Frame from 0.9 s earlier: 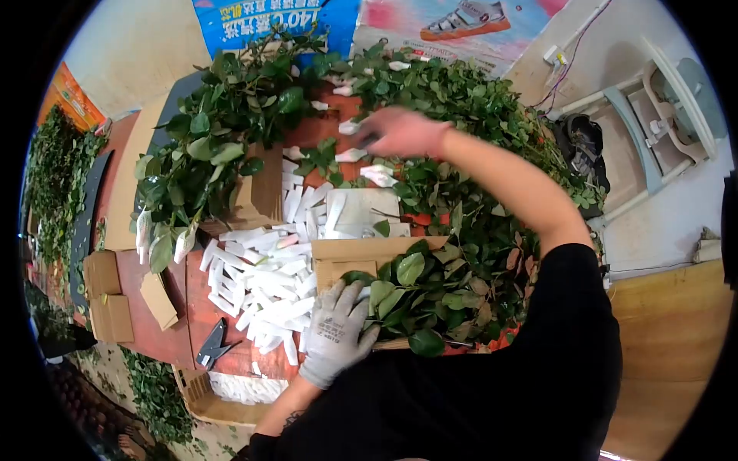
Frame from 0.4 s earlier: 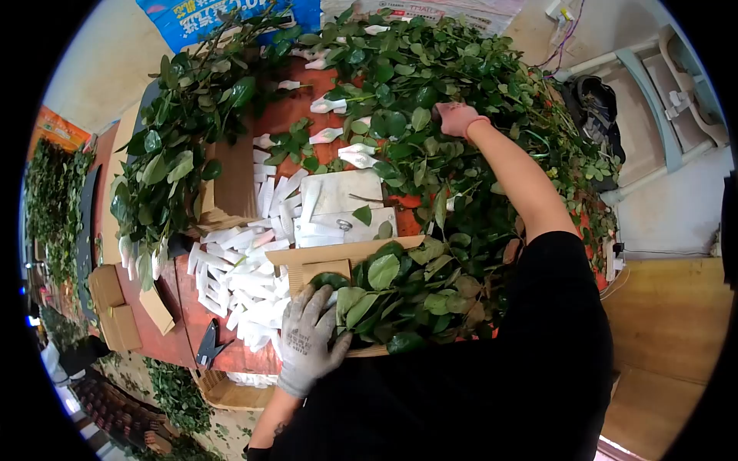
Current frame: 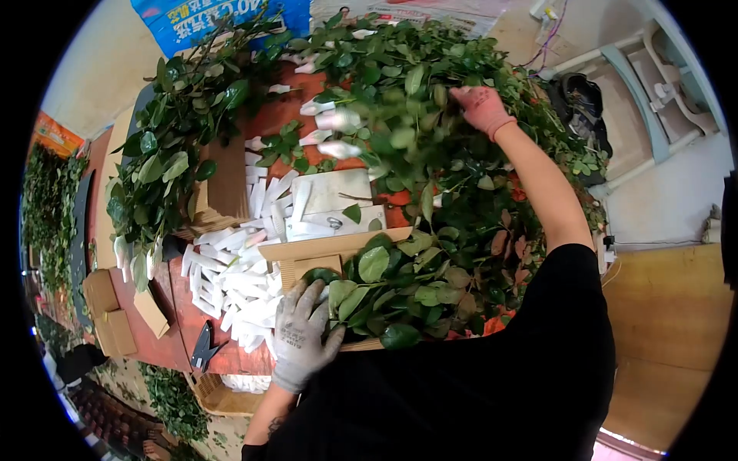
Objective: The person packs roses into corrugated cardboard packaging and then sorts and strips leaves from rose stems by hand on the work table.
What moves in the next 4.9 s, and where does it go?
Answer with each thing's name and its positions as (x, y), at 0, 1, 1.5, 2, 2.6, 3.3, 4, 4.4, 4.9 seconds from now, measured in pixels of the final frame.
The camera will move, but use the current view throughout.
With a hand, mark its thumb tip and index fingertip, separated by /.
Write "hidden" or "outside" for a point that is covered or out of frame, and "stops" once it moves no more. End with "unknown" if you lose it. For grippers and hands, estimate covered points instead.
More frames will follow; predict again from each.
leafy rose stem with white-sleeved bud: (415, 120) (404, 233) (408, 268) (424, 256) hidden hidden hidden hidden hidden
leafy rose stem with white-sleeved bud: hidden hidden hidden hidden (399, 114) (598, 17) (122, 188) hidden hidden
leafy rose stem with white-sleeved bud: hidden hidden hidden hidden hidden hidden hidden (366, 88) (421, 40)
left hand: (340, 330)/(333, 296) (329, 335)/(312, 299) (325, 339)/(314, 309) (334, 322)/(327, 281) (338, 320)/(328, 275) (338, 321)/(326, 277) (335, 320)/(320, 280) (337, 319)/(324, 274) (338, 318)/(327, 273)
right hand: (467, 103)/(454, 92) (506, 250)/(484, 231) (499, 267)/(481, 254) (470, 257)/(455, 238) (413, 122)/(408, 109) (618, 31)/(620, 18) (144, 126)/(129, 116) (371, 87)/(365, 80) (444, 44)/(437, 34)

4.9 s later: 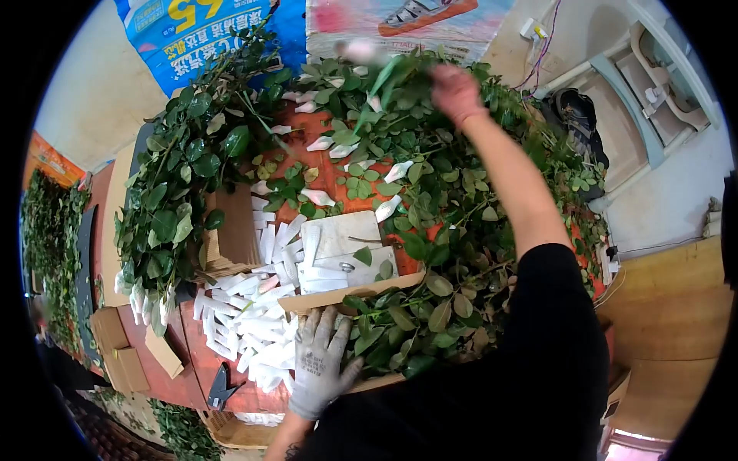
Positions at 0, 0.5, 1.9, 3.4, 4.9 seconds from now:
leafy rose stem with white-sleeved bud: (421, 78) (661, 76) (165, 209) hidden hidden
leafy rose stem with white-sleeved bud: hidden hidden (422, 118) (573, 35) hidden

